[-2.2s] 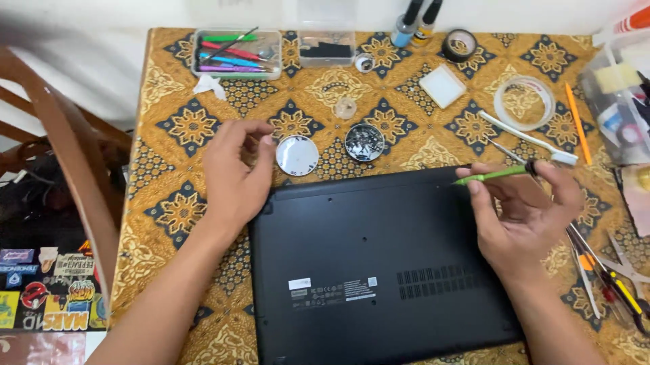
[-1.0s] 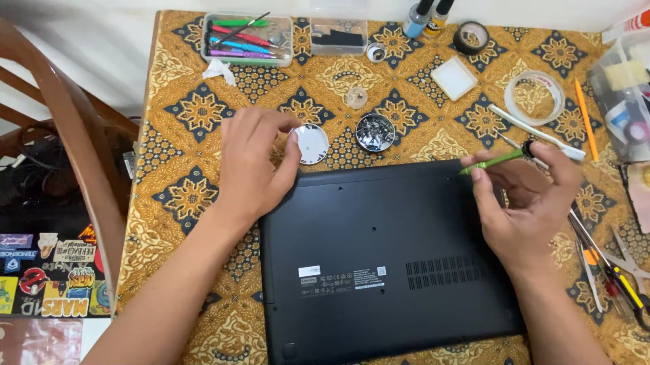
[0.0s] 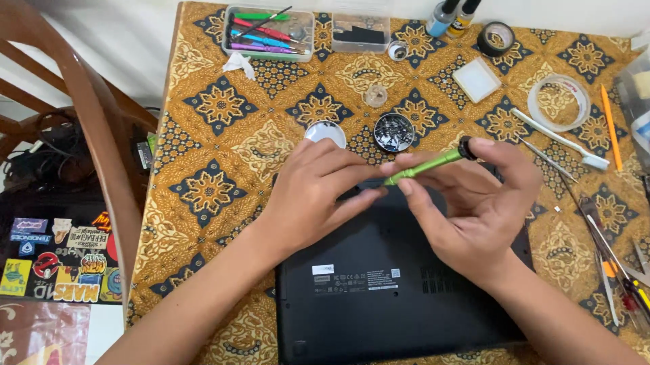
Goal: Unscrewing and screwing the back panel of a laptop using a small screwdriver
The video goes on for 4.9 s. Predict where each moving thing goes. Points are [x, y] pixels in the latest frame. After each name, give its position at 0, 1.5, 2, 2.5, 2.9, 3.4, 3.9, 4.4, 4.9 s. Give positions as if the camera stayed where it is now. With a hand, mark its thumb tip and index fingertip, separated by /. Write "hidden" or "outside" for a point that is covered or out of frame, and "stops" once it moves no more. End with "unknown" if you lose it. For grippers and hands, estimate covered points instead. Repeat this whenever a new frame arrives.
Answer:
small green screwdriver: [431, 164] [418, 229] [418, 229] [421, 228] [414, 228] [414, 227] [411, 233] [415, 232] [414, 228]
left hand: [384, 194]/[379, 172] [297, 125]/[299, 116] [300, 127]/[302, 117] [284, 120]/[297, 112] [264, 110]/[279, 102] [285, 129]/[309, 118] [352, 182]/[373, 178] [365, 211]/[363, 209] [364, 211]/[367, 202]
right hand: [409, 190]/[475, 151] [402, 236]/[442, 226] [401, 237]/[442, 222] [398, 235]/[439, 219] [405, 240]/[425, 222] [401, 236]/[435, 220] [394, 239]/[419, 219] [395, 242]/[428, 221] [402, 236]/[427, 213]

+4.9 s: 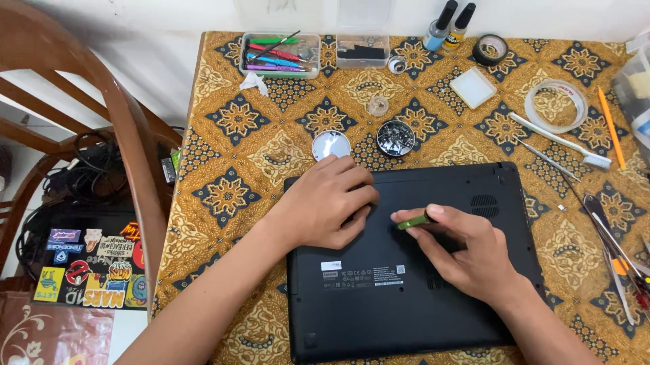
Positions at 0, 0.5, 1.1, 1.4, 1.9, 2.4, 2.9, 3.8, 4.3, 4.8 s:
left hand: [368, 208]/[371, 200] [369, 207]/[369, 197] [368, 204]/[368, 195] [378, 209]/[368, 194] [379, 206]/[369, 193] [378, 201]/[367, 192] [377, 199]/[368, 192] [376, 196]/[367, 191] stops

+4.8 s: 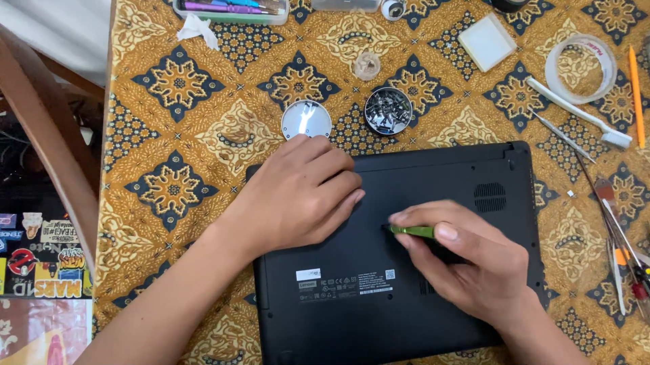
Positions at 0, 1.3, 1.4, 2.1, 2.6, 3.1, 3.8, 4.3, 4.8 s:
small green screwdriver: [417, 231] [421, 222] [421, 224] [454, 231] [484, 224] [469, 226] [241, 168] [255, 157] hidden
left hand: [366, 192]/[351, 184] [365, 192]/[349, 184] [364, 191]/[350, 184] [368, 216]/[358, 189] [370, 185]/[353, 180] [290, 117]/[296, 105] [262, 237]/[232, 173] [261, 243]/[226, 183] [255, 246]/[230, 174]
right hand: [406, 243]/[444, 226] [410, 242]/[447, 214] [411, 243]/[449, 216] [434, 241]/[514, 233] [459, 226]/[557, 249] [446, 232]/[541, 249] [245, 183]/[238, 134] [245, 177]/[245, 148] [249, 184]/[258, 161]

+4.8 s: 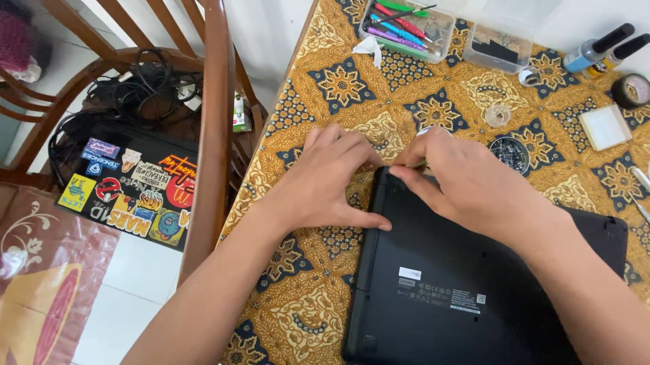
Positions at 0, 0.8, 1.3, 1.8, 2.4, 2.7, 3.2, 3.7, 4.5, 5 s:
small green screwdriver: hidden hidden [396, 170] [399, 168] [397, 171] [400, 172] [411, 168] [423, 163] [519, 140] [527, 218]
left hand: [389, 230]/[377, 166] [387, 234]/[375, 169] [385, 236]/[366, 170] [384, 235]/[373, 168] [385, 234]/[366, 173] [386, 234]/[374, 169] [385, 235]/[371, 170] [386, 235]/[374, 169] [458, 149]/[453, 149] [406, 130]/[401, 144]
right hand: [398, 178]/[410, 162] [398, 165]/[431, 163] [414, 170]/[402, 170] [393, 180]/[410, 165] [398, 176]/[394, 166] [408, 178]/[395, 162] [406, 174]/[401, 162] [428, 175]/[405, 153] [508, 156]/[503, 130] [509, 232]/[505, 213]

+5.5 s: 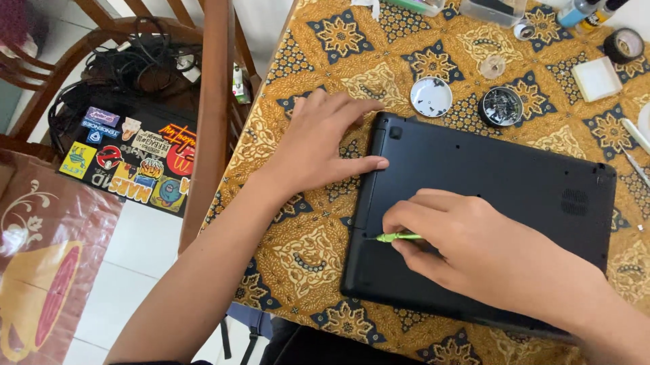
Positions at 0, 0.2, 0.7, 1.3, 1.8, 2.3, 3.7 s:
small green screwdriver: [402, 236] [392, 235] hidden hidden hidden hidden [383, 235]
right hand: [400, 247]/[393, 243] [395, 247]/[386, 240] [391, 246]/[382, 260] [394, 245]/[382, 261] [372, 254]/[368, 264] [391, 242]/[380, 247] [395, 246]/[409, 250]

